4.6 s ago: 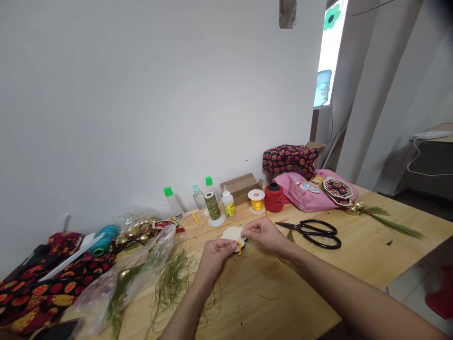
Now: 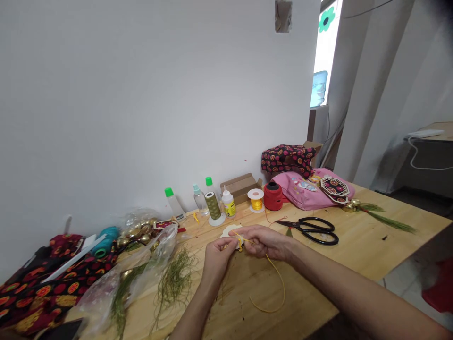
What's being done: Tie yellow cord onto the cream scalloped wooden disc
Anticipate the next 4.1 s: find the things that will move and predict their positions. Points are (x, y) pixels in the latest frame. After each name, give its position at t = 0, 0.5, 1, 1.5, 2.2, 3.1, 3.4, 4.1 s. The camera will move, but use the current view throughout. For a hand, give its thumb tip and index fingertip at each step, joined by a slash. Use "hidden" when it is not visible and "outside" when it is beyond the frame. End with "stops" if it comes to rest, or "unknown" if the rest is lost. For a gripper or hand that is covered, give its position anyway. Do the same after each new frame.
yellow cord: (241, 244) (239, 244) (238, 243) (237, 243) (259, 258) (271, 251) (269, 249) (264, 245)
left hand: (238, 240)/(240, 241) (237, 237)/(240, 241) (233, 237)/(234, 236) (235, 239)/(232, 233) (239, 242)/(236, 239) (240, 240)/(240, 239) (241, 239)/(242, 238) (240, 240)/(238, 246)
right hand: (244, 239)/(232, 237) (238, 239)/(234, 237) (238, 239)/(236, 240) (236, 240)/(230, 244) (288, 189)/(290, 215) (249, 221)/(249, 228) (248, 220)/(245, 227) (248, 221)/(248, 224)

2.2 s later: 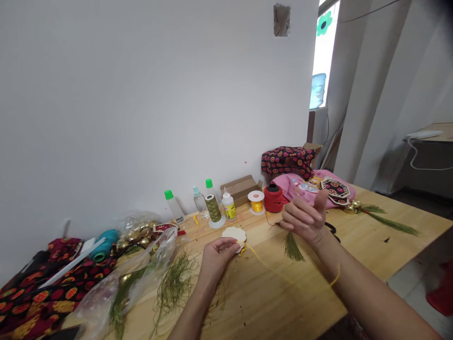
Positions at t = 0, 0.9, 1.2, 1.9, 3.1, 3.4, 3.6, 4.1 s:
yellow cord: (260, 262) (272, 254) (271, 252) (265, 248) (269, 250) (273, 248) (271, 253) (267, 253)
left hand: (240, 245)/(237, 242) (240, 243)/(241, 242) (242, 242)/(243, 241) (241, 243)/(239, 249) (244, 247)/(245, 247) (240, 245)/(241, 246) stops
right hand: (289, 191)/(291, 218) (249, 224)/(250, 231) (249, 223)/(246, 230) (249, 224)/(249, 227) (249, 223)/(251, 229) (251, 225)/(253, 231) (253, 226)/(247, 232) (251, 231)/(235, 226)

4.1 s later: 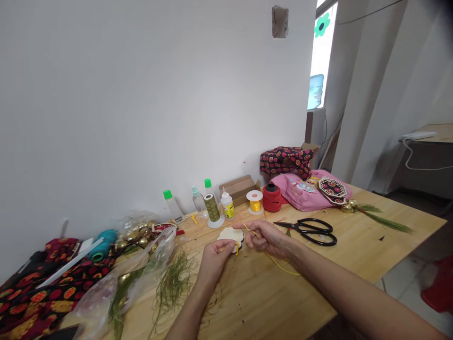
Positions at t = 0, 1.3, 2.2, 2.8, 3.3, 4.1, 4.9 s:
yellow cord: (265, 251) (237, 243) (240, 250) (262, 259) (262, 242) (255, 235) (241, 234)
left hand: (236, 243)/(238, 244) (236, 242)/(237, 243) (234, 240)/(233, 241) (237, 241)/(236, 244) (238, 242)/(239, 240) (238, 242)/(240, 243) (239, 233)/(240, 237)
right hand: (250, 230)/(234, 226) (239, 244)/(235, 247) (237, 240)/(237, 241) (255, 221)/(251, 224) (252, 231)/(250, 235) (249, 217)/(251, 221) (242, 241)/(238, 235)

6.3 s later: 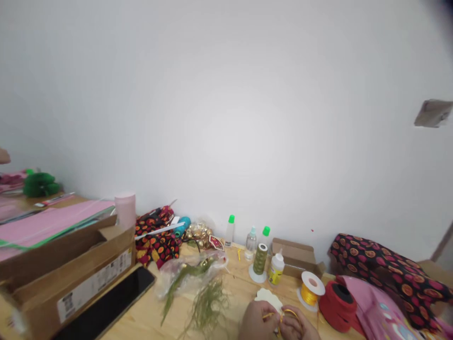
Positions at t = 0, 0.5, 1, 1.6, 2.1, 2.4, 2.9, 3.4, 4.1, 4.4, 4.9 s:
yellow cord: (282, 318) (280, 312) (279, 306) (286, 315) (286, 315) (286, 313) (287, 312) (289, 313) (290, 312) stops

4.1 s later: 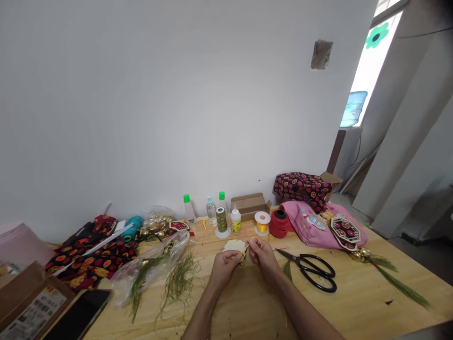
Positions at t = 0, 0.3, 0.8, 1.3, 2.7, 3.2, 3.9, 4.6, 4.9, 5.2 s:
right hand: (250, 240)/(250, 247) (250, 240)/(250, 248) (249, 241)/(248, 248) (250, 241)/(250, 247) (249, 242)/(249, 248) (248, 243)/(251, 249) (240, 254)/(239, 249) (238, 258)/(239, 250) (238, 259)/(240, 251) (242, 254)/(247, 253)

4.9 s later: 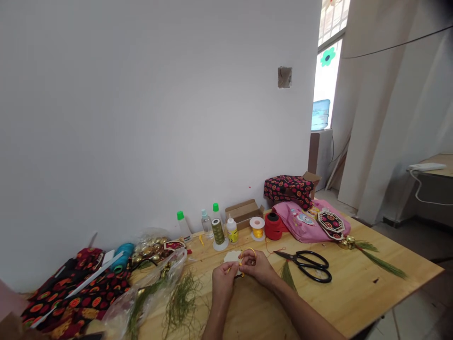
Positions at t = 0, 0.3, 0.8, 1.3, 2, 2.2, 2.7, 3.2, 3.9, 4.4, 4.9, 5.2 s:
left hand: (239, 261)/(242, 262) (238, 261)/(241, 261) (244, 267)/(246, 270) (242, 265)/(245, 267) (246, 268)/(250, 267) (247, 270)/(252, 278) (246, 271)/(251, 281) (246, 270)/(252, 274) (243, 267)/(247, 266) (241, 266)/(246, 271) (237, 264)/(243, 272) (235, 262)/(243, 276)
right hand: (239, 267)/(239, 260) (242, 261)/(246, 260) (257, 247)/(247, 248) (240, 265)/(237, 262) (244, 261)/(247, 267) (243, 263)/(247, 268) (243, 263)/(246, 268) (244, 260)/(248, 267) (248, 253)/(253, 267) (243, 265)/(235, 256) (239, 270)/(234, 257) (238, 271)/(233, 258)

